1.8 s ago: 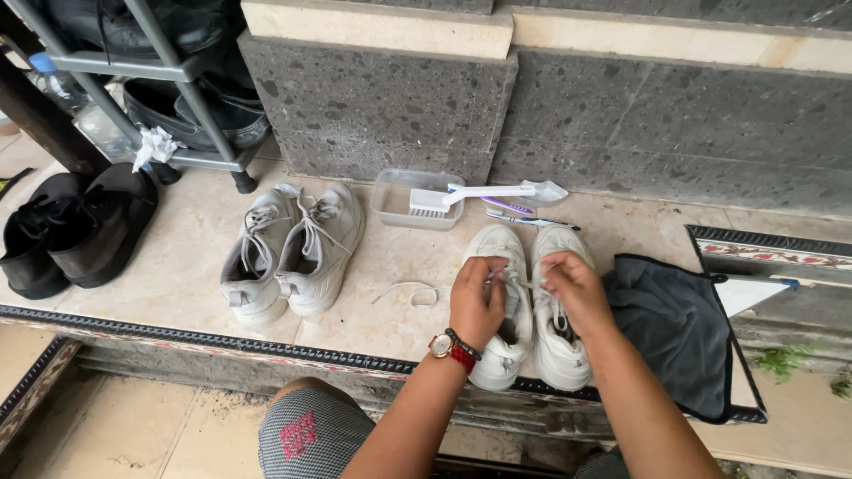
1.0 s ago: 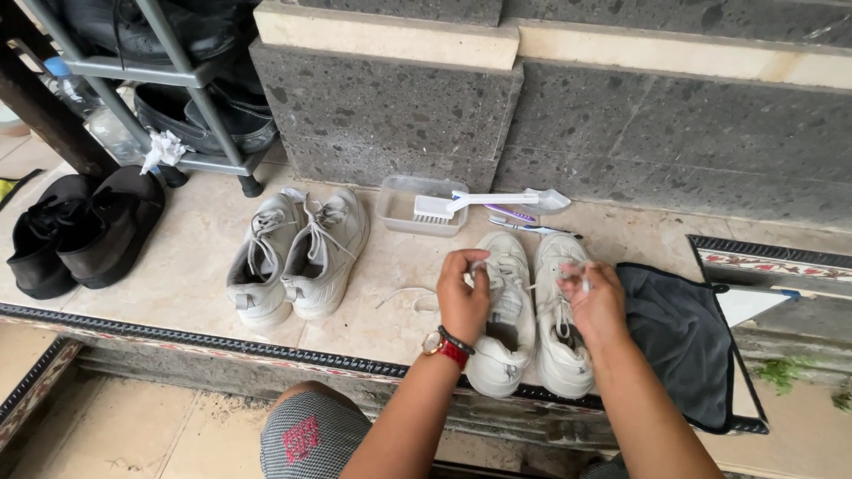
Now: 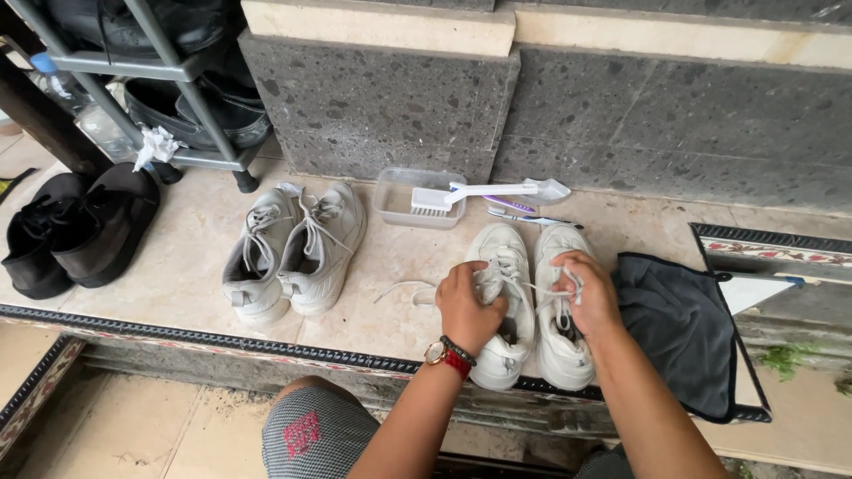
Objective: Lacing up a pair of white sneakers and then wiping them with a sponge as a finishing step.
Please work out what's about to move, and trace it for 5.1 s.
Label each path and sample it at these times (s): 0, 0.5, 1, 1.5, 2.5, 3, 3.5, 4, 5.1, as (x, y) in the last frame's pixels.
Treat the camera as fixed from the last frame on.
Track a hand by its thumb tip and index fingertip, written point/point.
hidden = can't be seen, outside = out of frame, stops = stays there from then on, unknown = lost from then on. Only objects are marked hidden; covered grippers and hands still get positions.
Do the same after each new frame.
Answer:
white shoelace: (509, 277) (505, 276) (505, 274) (509, 276) (508, 277) (508, 274) (511, 274) (527, 272) (530, 264)
left hand: (497, 301)/(483, 270) (491, 297)/(484, 287) (492, 295)/(484, 283) (505, 292)/(488, 283) (492, 294)/(485, 278) (493, 295)/(490, 268) (500, 297)/(494, 271) (527, 285)/(531, 260) (548, 281)/(530, 261)
right hand: (570, 264)/(557, 260) (530, 291)/(525, 286) (524, 286)/(523, 283) (541, 274)/(537, 270) (537, 280)/(532, 267) (531, 282)/(527, 280) (553, 263)/(555, 253) (536, 282)/(536, 258) (566, 267)/(546, 228)

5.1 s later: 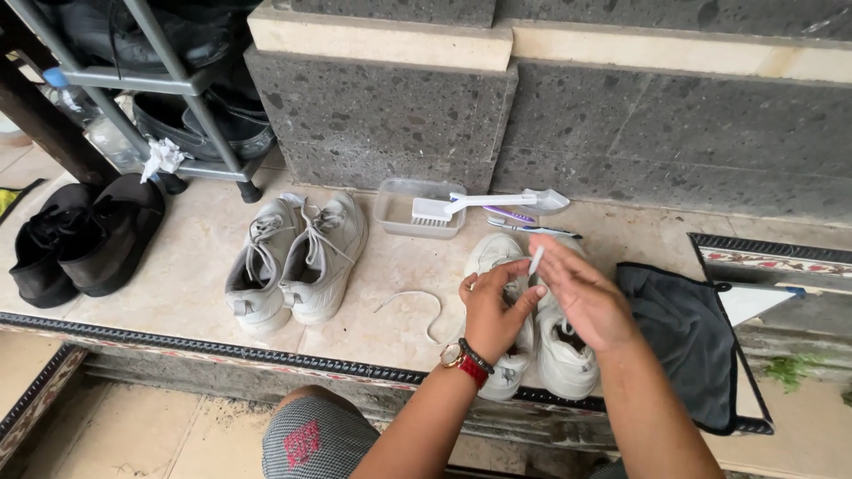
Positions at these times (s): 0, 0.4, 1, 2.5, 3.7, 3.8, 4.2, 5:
white shoelace: (528, 273) (520, 274) (512, 277) (497, 282) (499, 278) (496, 279) (489, 286) (499, 288)
left hand: (546, 290)/(529, 269) (533, 287)/(513, 265) (518, 278)/(517, 264) (476, 294)/(477, 287) (478, 287)/(482, 289) (464, 285)/(472, 288) (404, 281)/(410, 277) (484, 296)/(479, 293)
right hand: (563, 275)/(544, 237) (546, 280)/(531, 247) (513, 284)/(516, 253) (502, 299)/(500, 294) (502, 292)/(507, 297) (510, 285)/(515, 296) (522, 273)/(531, 292) (523, 271)/(531, 293)

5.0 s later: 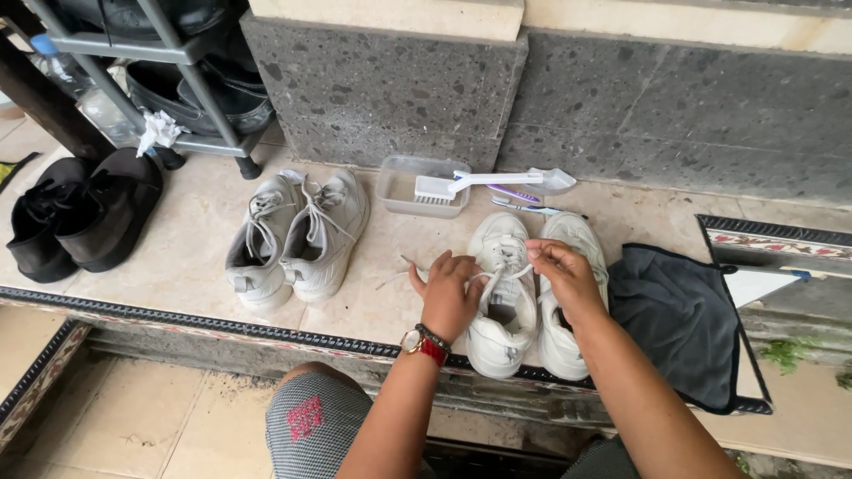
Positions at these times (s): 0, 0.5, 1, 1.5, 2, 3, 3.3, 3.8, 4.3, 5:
white shoelace: (501, 270) (482, 267) (459, 273) (488, 273) (478, 279) (513, 249) (523, 254) (514, 256) (511, 251) (522, 255)
left hand: (484, 278)/(480, 275) (430, 263)/(438, 264) (389, 270)/(387, 265) (479, 286)/(486, 278) (469, 304)/(474, 292) (511, 277)/(518, 247) (507, 269)/(514, 252) (464, 270)/(467, 253) (490, 266)/(493, 254) (512, 267)/(508, 249)
right hand: (525, 253)/(533, 275) (521, 259)/(524, 274) (509, 287)/(511, 258) (505, 293)/(498, 272) (505, 294)/(501, 275) (520, 260)/(517, 260) (554, 243)/(549, 240) (593, 238)/(570, 228) (554, 238)/(532, 228) (554, 242)/(533, 227)

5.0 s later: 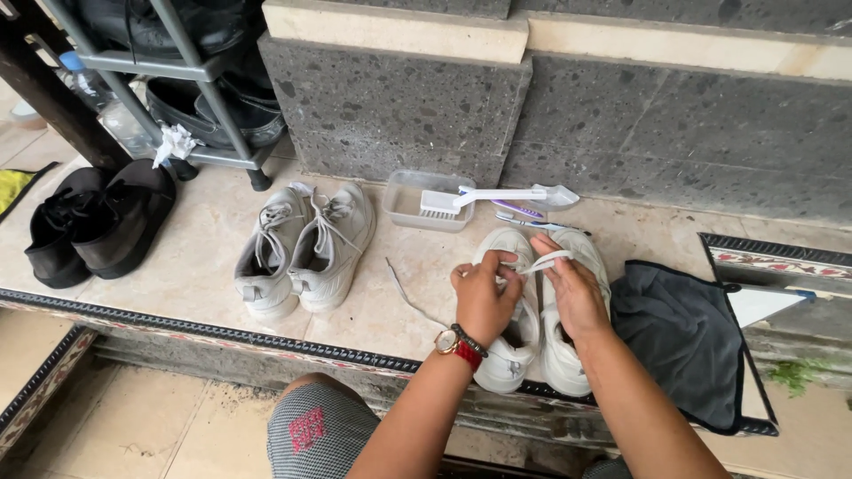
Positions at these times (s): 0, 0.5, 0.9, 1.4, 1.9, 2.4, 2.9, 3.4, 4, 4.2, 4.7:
white shoelace: (527, 269) (516, 262) (524, 267) (513, 277) (518, 283) (518, 282) (519, 282) (515, 281) (505, 281) (511, 281) (509, 289)
left hand: (517, 281)/(513, 262) (467, 266)/(465, 257) (519, 267)/(521, 264) (496, 273)/(506, 259) (517, 284)/(516, 282) (519, 299)/(513, 298) (520, 303)/(515, 302) (517, 298)/(515, 287) (483, 270)/(482, 244) (492, 278)/(503, 254) (503, 311)/(490, 280)
right hand: (559, 256)/(538, 242) (571, 246)/(549, 233) (540, 258)/(520, 240) (517, 307)/(526, 290) (530, 304)/(527, 285) (535, 301)/(532, 284) (534, 300)/(529, 282) (539, 294)/(535, 288) (535, 311)/(533, 287) (539, 296)/(536, 292) (533, 309)/(527, 286)

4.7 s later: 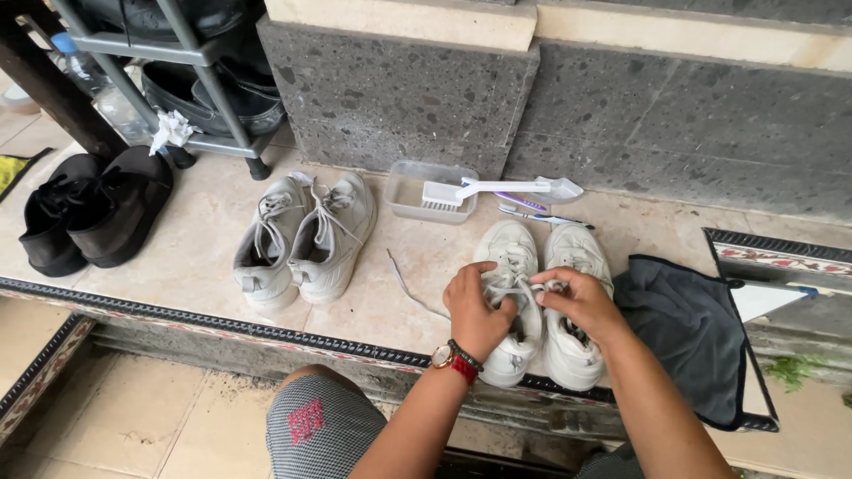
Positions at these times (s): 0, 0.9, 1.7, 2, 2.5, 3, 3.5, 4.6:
left hand: (505, 303)/(494, 271) (495, 300)/(504, 274) (500, 302)/(492, 285) (489, 300)/(486, 293) (483, 299)/(482, 303) (480, 300)/(482, 304) (490, 298)/(486, 291) (512, 289)/(512, 283)
right hand: (536, 301)/(531, 278) (541, 284)/(539, 284) (528, 299)/(534, 282) (534, 306)/(537, 290) (534, 315)/(532, 299) (536, 317)/(533, 301) (535, 298)/(529, 288) (522, 310)/(533, 275)

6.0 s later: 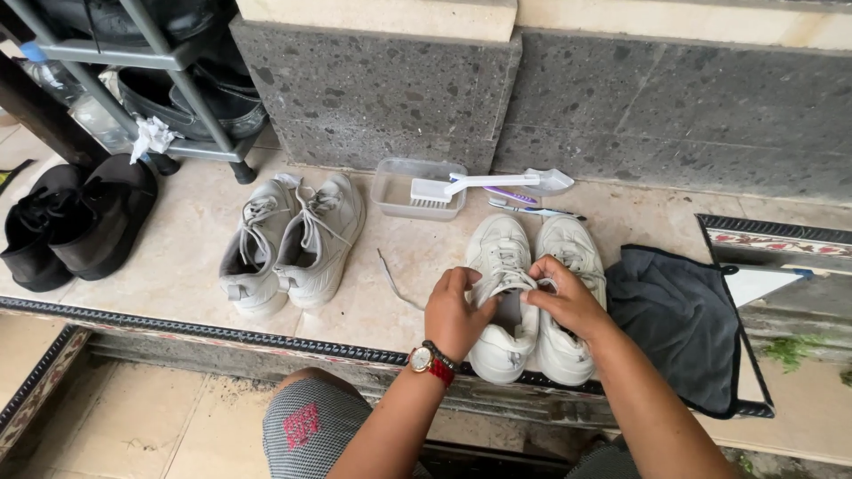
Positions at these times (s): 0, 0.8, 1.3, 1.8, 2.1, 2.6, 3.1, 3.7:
white shoelace: (507, 270) (506, 268) (506, 273) (507, 273) (507, 274) (506, 272) (511, 236) (542, 234)
left hand: (493, 302)/(475, 281) (494, 303)/(480, 289) (470, 286)/(473, 289) (462, 273)/(464, 296) (451, 254)/(454, 272) (447, 212)/(464, 207) (484, 180)/(509, 167) (539, 224)/(551, 204)
right hand: (527, 296)/(531, 277) (537, 289)/(533, 280) (541, 285)/(538, 284) (556, 271)/(554, 259) (588, 252)/(586, 238) (583, 241)/(580, 222) (532, 240)/(526, 237) (570, 203)/(567, 186)

